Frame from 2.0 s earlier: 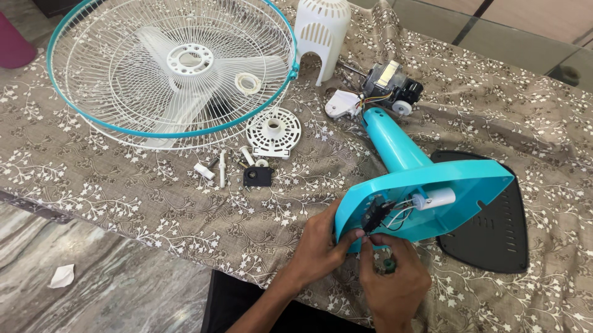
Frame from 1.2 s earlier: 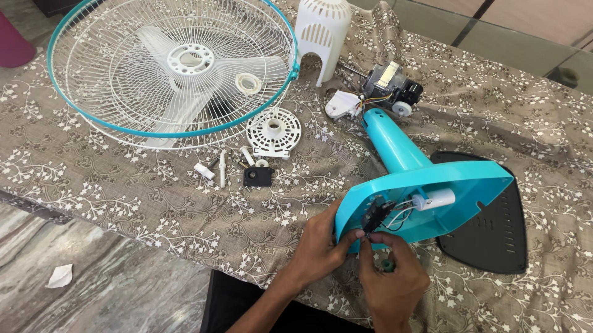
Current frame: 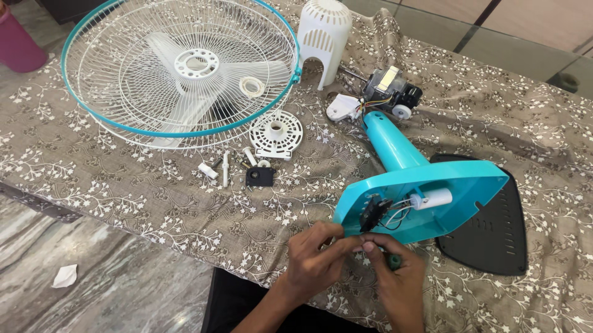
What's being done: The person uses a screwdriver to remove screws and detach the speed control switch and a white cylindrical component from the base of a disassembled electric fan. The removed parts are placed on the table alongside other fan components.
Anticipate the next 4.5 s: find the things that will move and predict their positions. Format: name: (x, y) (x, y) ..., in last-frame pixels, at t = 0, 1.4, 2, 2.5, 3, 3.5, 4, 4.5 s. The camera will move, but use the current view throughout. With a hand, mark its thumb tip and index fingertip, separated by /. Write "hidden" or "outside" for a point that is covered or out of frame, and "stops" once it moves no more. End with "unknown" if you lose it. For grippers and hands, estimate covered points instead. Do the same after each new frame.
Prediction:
turquoise fan base with neck: (417, 190) (414, 189) (414, 189) (414, 188) (408, 184) (399, 181) stops
green-handled screwdriver: (392, 261) (395, 253) (409, 250) (411, 254) (406, 249) (396, 220) stops
black speed switch with white buttons: (374, 213) (374, 213) (374, 213) (374, 213) (374, 213) (361, 198) (357, 197) (355, 199)
left hand: (348, 244)/(360, 239) (230, 189)/(232, 183) (290, 214)/(285, 197) (347, 233)/(334, 199) (333, 213)/(338, 191) (352, 214)/(334, 184) stops
right hand: (366, 243)/(360, 239) (372, 238)/(369, 232) (386, 237)/(391, 230) (374, 237)/(396, 220) (381, 229)/(392, 218) (369, 201)/(376, 186) (370, 199)/(374, 191) (373, 200)/(374, 192)

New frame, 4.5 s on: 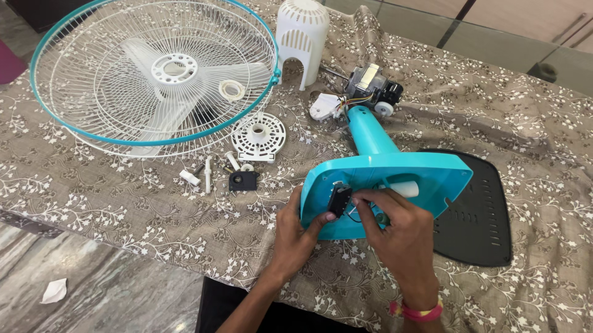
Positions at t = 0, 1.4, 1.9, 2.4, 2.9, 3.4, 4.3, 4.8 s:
green-handled screwdriver: (382, 220) (386, 220) (387, 216) (390, 229) (378, 239) (393, 234) (392, 222) (434, 243)
right hand: (358, 201)/(359, 192) (357, 201)/(359, 193) (355, 204)/(358, 196) (358, 204)/(361, 195) (356, 207)/(360, 201) (369, 205)/(375, 202) (366, 199)/(371, 188) (413, 212)/(420, 206)

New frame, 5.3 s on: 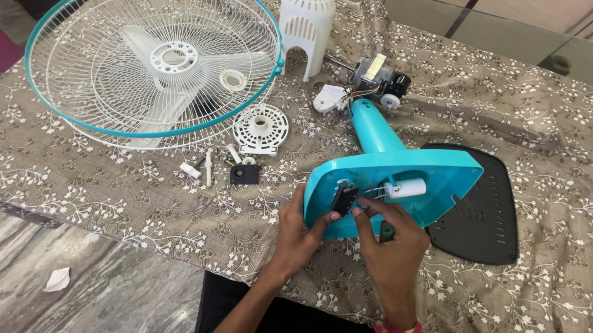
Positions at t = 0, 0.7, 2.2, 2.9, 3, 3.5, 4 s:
green-handled screwdriver: (386, 231) (379, 235) (390, 228) (396, 225) (396, 227) (375, 239) (372, 231)
right hand: (358, 211)/(362, 199) (357, 210)/(363, 205) (367, 212)/(366, 199) (373, 201)/(377, 197) (376, 206)/(380, 203) (346, 218)/(353, 209) (354, 216)/(358, 211)

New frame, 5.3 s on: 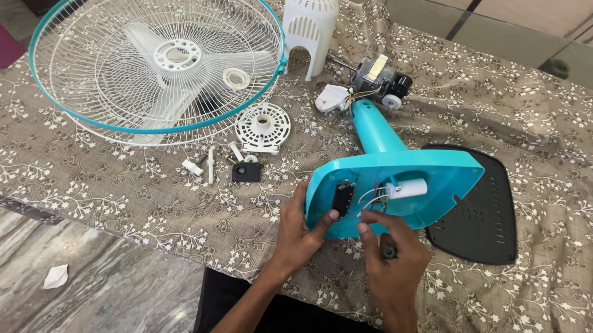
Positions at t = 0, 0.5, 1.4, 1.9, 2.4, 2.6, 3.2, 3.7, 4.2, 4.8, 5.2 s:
green-handled screwdriver: (387, 248) (378, 222) (394, 246) (378, 250) (392, 243) (372, 244) (371, 245) (373, 243) (364, 240) stops
black speed switch with white buttons: (343, 198) (344, 201) (355, 221) (335, 239) (335, 233) (335, 232) (332, 230) (342, 233) (331, 230) stops
left hand: (340, 210)/(324, 186) (335, 209)/(326, 187) (328, 189)/(325, 179) (304, 226)/(327, 241) (325, 236)/(319, 215) (328, 239)/(313, 215) (324, 235)/(318, 209) (335, 247)/(327, 219) (319, 231)/(313, 213) (332, 234)/(321, 215) (333, 233)/(321, 214)
right hand: (363, 224)/(369, 213) (350, 204)/(357, 195) (366, 228)/(368, 220) (350, 237)/(348, 233) (365, 225)/(352, 218) (341, 242)/(344, 217) (346, 243)/(340, 217) (351, 246)/(343, 213) (335, 247)/(337, 212) (341, 245)/(337, 220) (350, 239)/(341, 217)

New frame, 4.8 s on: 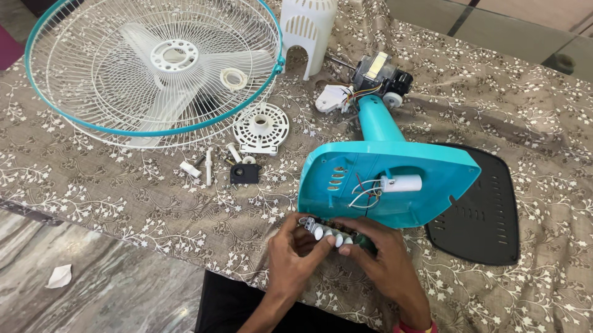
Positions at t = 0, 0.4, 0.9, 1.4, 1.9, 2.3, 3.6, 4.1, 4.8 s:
left hand: (331, 237)/(320, 217) (333, 235)/(320, 216) (343, 245)/(323, 213) (340, 243)/(320, 217) (323, 233)/(322, 210) (322, 226)/(324, 211) (336, 239)/(328, 222) (344, 242)/(326, 220) (324, 237)/(327, 219)
right hand: (340, 247)/(337, 222) (350, 242)/(341, 219) (355, 240)/(343, 222) (340, 256)/(334, 222) (345, 253)/(339, 216) (346, 252)/(341, 215) (337, 264)/(341, 219) (343, 266)/(340, 217) (354, 247)/(343, 219)

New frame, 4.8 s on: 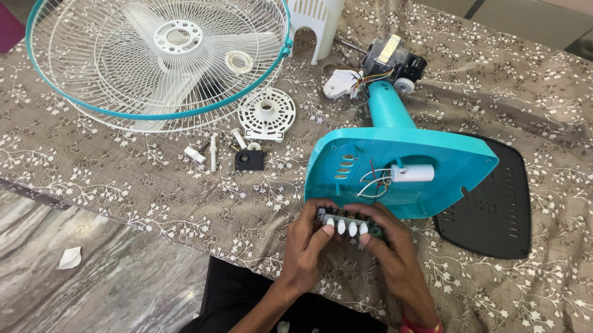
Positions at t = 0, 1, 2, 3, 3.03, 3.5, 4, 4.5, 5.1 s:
turquoise fan base with neck: (399, 161) (399, 161) (399, 161) (398, 165) (399, 165) (402, 165) (392, 168) (394, 169) (395, 174)
green-handled screwdriver: (374, 231) (376, 239) (358, 239) (427, 220) (424, 223) (436, 223) (435, 236) (440, 236) (435, 240)
black speed switch with white buttons: (345, 223) (343, 224) (242, 171) stops
left hand: (330, 228)/(333, 210) (341, 235)/(330, 208) (236, 184)/(223, 176) (351, 232)/(356, 207) (356, 230)/(358, 202) (368, 214)/(360, 186) (383, 222)/(359, 176) (370, 213)/(355, 181) (372, 203)/(365, 182)
right hand: (361, 238)/(350, 210) (352, 236)/(351, 205) (345, 236)/(342, 216) (411, 210)/(414, 210) (408, 211)/(412, 208) (429, 218)/(417, 215) (429, 226)/(432, 228) (444, 235)/(456, 237) (435, 238)/(450, 242)

